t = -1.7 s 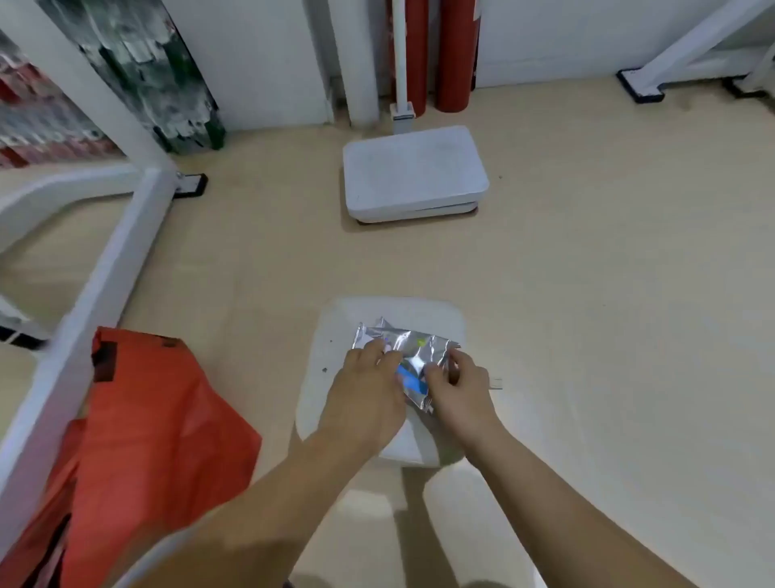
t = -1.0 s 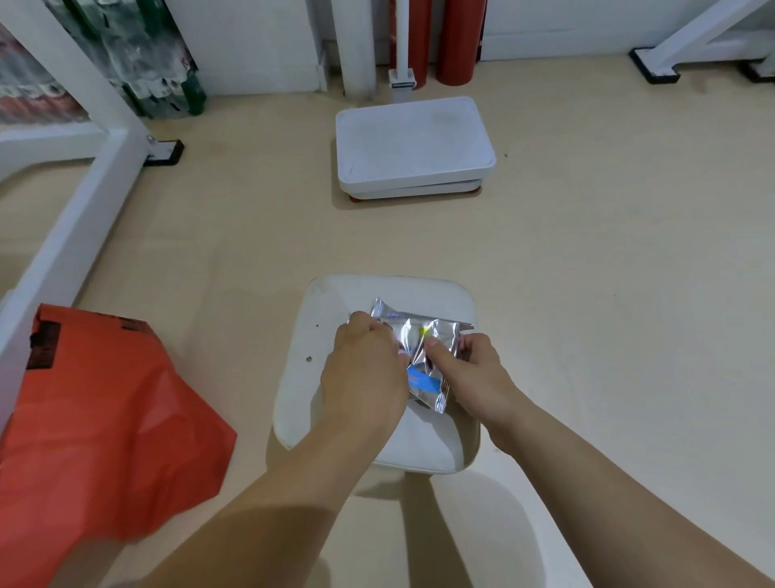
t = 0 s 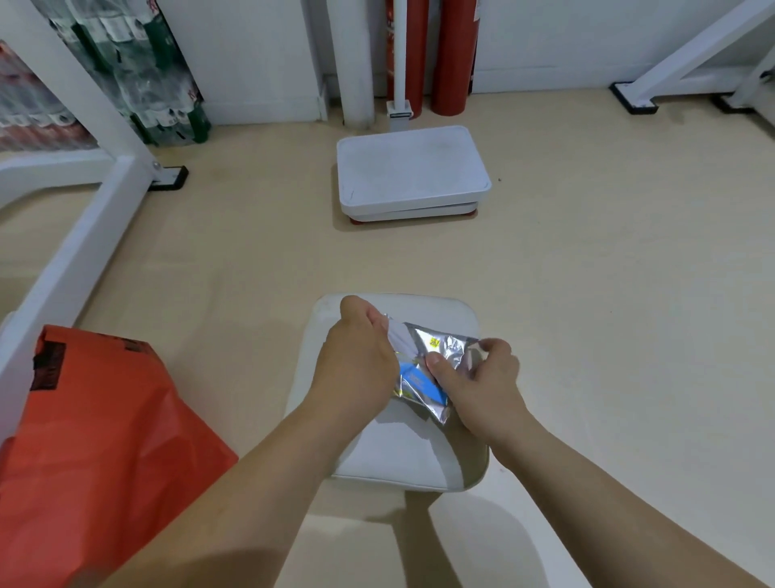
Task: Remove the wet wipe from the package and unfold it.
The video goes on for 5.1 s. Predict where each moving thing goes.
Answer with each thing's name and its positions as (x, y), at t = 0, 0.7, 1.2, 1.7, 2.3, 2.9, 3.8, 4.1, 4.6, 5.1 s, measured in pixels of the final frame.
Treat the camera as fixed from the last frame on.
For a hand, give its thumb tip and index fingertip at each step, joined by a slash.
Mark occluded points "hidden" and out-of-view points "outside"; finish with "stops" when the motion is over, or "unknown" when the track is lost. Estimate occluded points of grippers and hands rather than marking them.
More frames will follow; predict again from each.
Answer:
silver and blue foil wipe package: (430, 367) (406, 389) (404, 385) (403, 388) (386, 383) (405, 370) (342, 374) stops
white wet wipe: (398, 336) (384, 367) (397, 337) (389, 327) (334, 374) (367, 384) (459, 321) (678, 250) hidden hidden
left hand: (374, 320)/(375, 322) (385, 373)/(383, 377) (397, 335)/(389, 348) (383, 293)/(380, 310) (343, 308)/(339, 324) (363, 320)/(359, 337) (467, 303)/(448, 307) (621, 260)/(623, 199) unknown
right hand: (430, 355)/(470, 343) (413, 384)/(405, 338) (391, 388)/(391, 351) (392, 385)/(391, 351) (397, 363)/(410, 336) (406, 361)/(420, 336) (486, 271)/(490, 299) (760, 181)/(759, 248) unknown

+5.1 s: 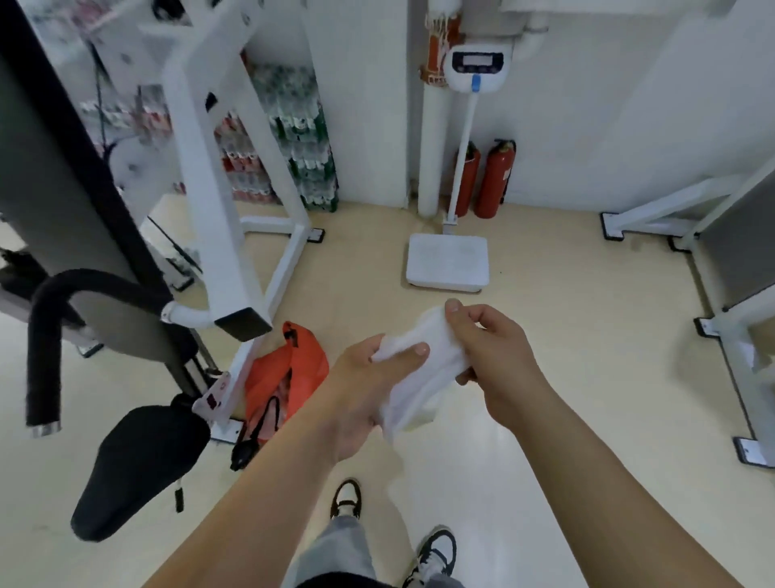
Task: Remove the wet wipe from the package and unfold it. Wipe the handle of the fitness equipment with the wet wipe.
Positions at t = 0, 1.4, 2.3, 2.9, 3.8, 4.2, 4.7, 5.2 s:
white wet wipe: (419, 367) (2, 211) (128, 287) (101, 284) (158, 307) (106, 277) stops
left hand: (423, 342)/(424, 349) (58, 255)/(35, 271) (109, 338)/(124, 335) (136, 305)/(145, 305) (124, 309)/(127, 300) (155, 307)/(151, 307) stops
right hand: (449, 301)/(452, 330) (175, 260)/(176, 256) (197, 269)/(209, 274) (198, 271)/(207, 276) (201, 273)/(209, 276) (201, 271)/(210, 274) (200, 271)/(211, 277) (200, 263)/(217, 226)

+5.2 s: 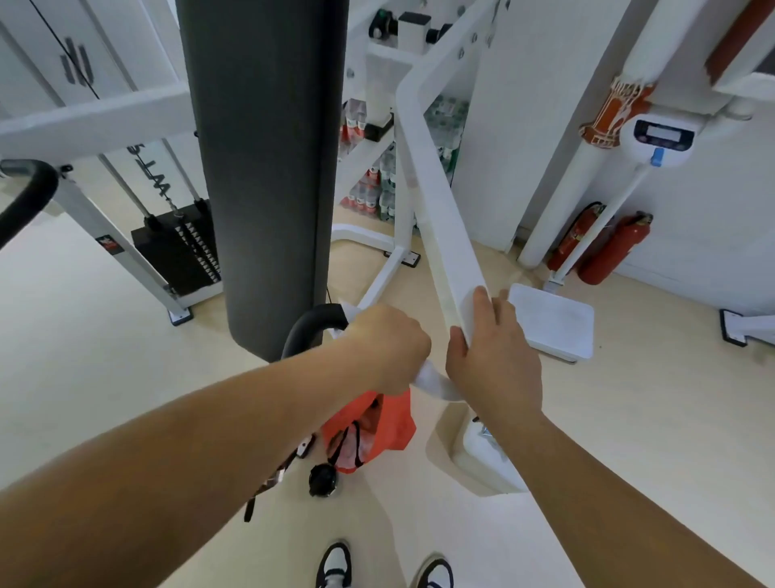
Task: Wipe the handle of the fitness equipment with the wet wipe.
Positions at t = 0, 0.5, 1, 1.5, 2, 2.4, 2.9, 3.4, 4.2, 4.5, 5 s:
white wet wipe: (349, 315) (347, 332) (354, 336) (356, 331) (362, 333) (339, 332) (379, 335) (363, 324) (343, 319) (371, 330) (366, 323)
left hand: (393, 364)/(394, 364) (380, 362)/(396, 371) (395, 374)/(409, 380) (399, 368)/(410, 374) (405, 377)/(416, 383) (397, 359)/(402, 357) (343, 326)/(351, 314) (332, 316)/(342, 306) (312, 336)/(312, 317) (334, 321)/(350, 298) (408, 368)/(419, 357)
right hand: (459, 328)/(483, 292) (458, 330)/(483, 291) (459, 329)/(483, 289) (458, 333)/(482, 292) (457, 331)/(482, 290) (455, 331)/(482, 291) (459, 330)/(486, 290) (460, 328)/(482, 289) (430, 396)/(438, 378) (427, 393)/(444, 391) (451, 353)/(452, 315)

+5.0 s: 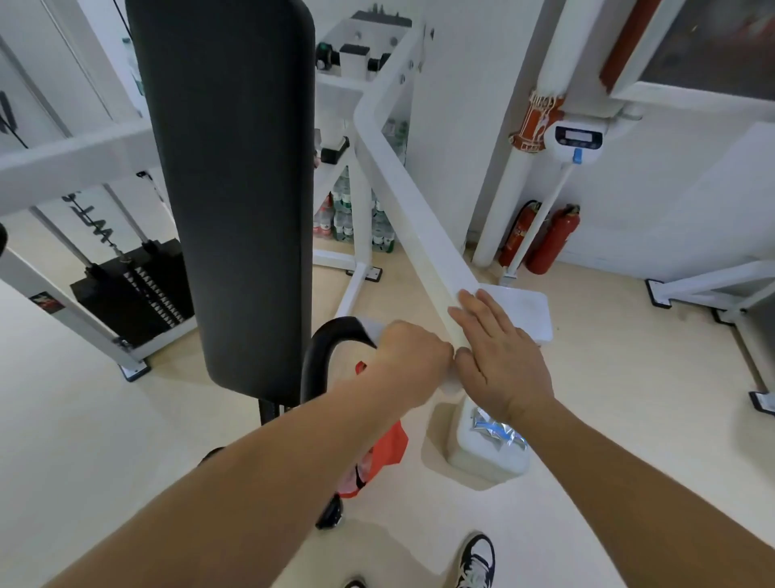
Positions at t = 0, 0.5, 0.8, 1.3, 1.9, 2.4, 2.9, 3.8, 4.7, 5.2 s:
white wet wipe: (373, 332) (400, 349) (362, 330) (367, 336) (350, 325) (365, 337) (364, 329) (383, 338) (316, 418) (307, 411)
left hand: (421, 366)/(428, 355) (372, 342)/(375, 335) (410, 368)/(425, 355) (424, 390)/(429, 360) (400, 358)/(402, 357) (410, 365)/(421, 361) (390, 361)/(408, 362) (355, 344)/(355, 333) (337, 422)/(316, 409) (337, 427)/(302, 402)
right hand: (463, 343)/(453, 310) (465, 334)/(465, 305) (467, 335)/(466, 306) (466, 334)/(466, 307) (469, 333)/(468, 306) (469, 334)/(468, 307) (474, 340)/(467, 308) (459, 348)/(466, 304) (450, 356)/(456, 372) (452, 358)/(458, 374)

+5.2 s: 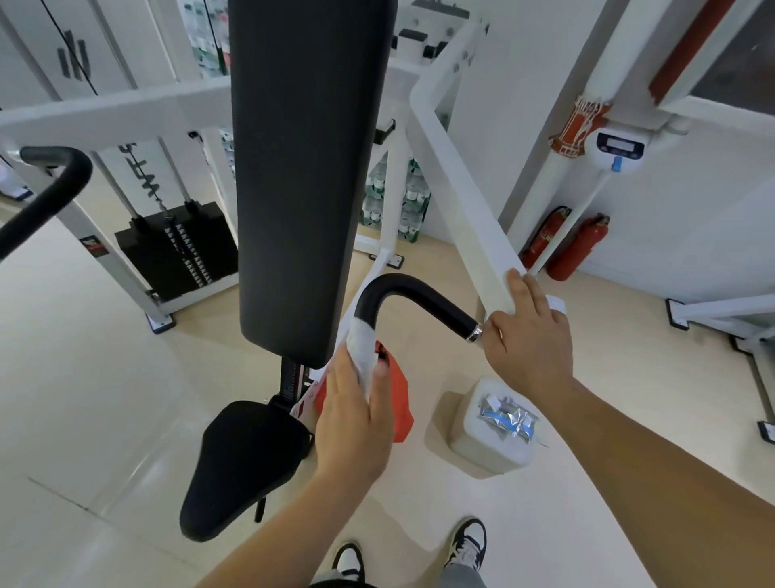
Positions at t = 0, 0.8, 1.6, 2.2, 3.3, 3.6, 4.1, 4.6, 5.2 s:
white wet wipe: (360, 348) (372, 295) (360, 373) (355, 290) (415, 296) (398, 282) (364, 314) (352, 399) (356, 276)
left hand: (389, 362)/(353, 343) (382, 309)/(367, 320) (369, 409)/(354, 383) (406, 286)/(414, 270) (459, 329)/(474, 317) (399, 288)/(390, 285) (382, 324)/(365, 318) (374, 392)/(354, 406) (396, 288)/(418, 284)
right hand: (491, 323)/(492, 341) (491, 321)/(492, 341) (491, 323)/(492, 344) (492, 323)/(492, 337) (507, 317)/(492, 310) (496, 322)/(491, 342) (494, 322)/(488, 342) (494, 323)/(489, 338) (496, 319)/(492, 332)

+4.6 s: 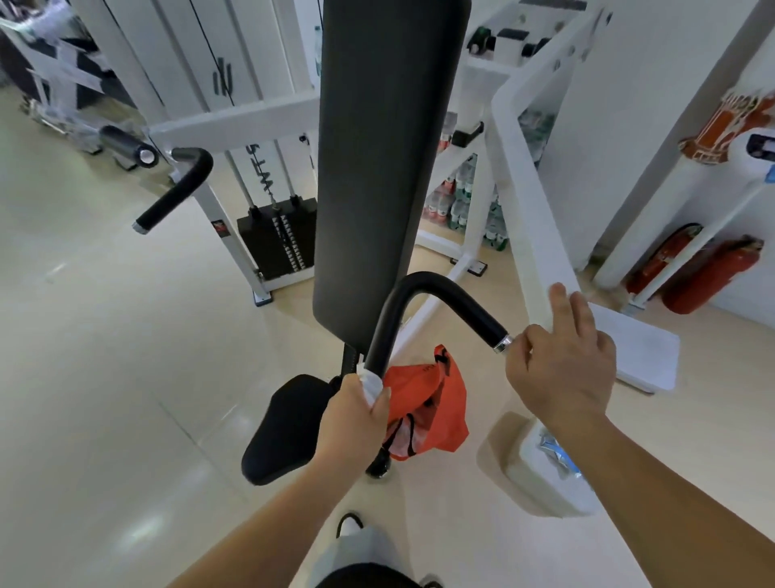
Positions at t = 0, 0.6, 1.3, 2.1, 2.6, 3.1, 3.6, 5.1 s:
white wet wipe: (369, 384) (392, 271) (444, 302) (435, 295) (478, 321) (383, 351) (347, 453) (107, 217)
left hand: (390, 382)/(371, 392) (430, 287)/(452, 286) (466, 361)/(509, 327) (468, 329)/(481, 330) (452, 307)/(454, 298) (388, 371)/(375, 371) (379, 455)/(377, 477) (95, 208)/(118, 211)
right hand: (523, 337)/(521, 353) (526, 333)/(524, 347) (534, 336)/(526, 340) (536, 339)/(528, 339) (528, 337)/(526, 355) (524, 331)/(519, 323) (398, 447)/(386, 463) (115, 205)/(123, 207)

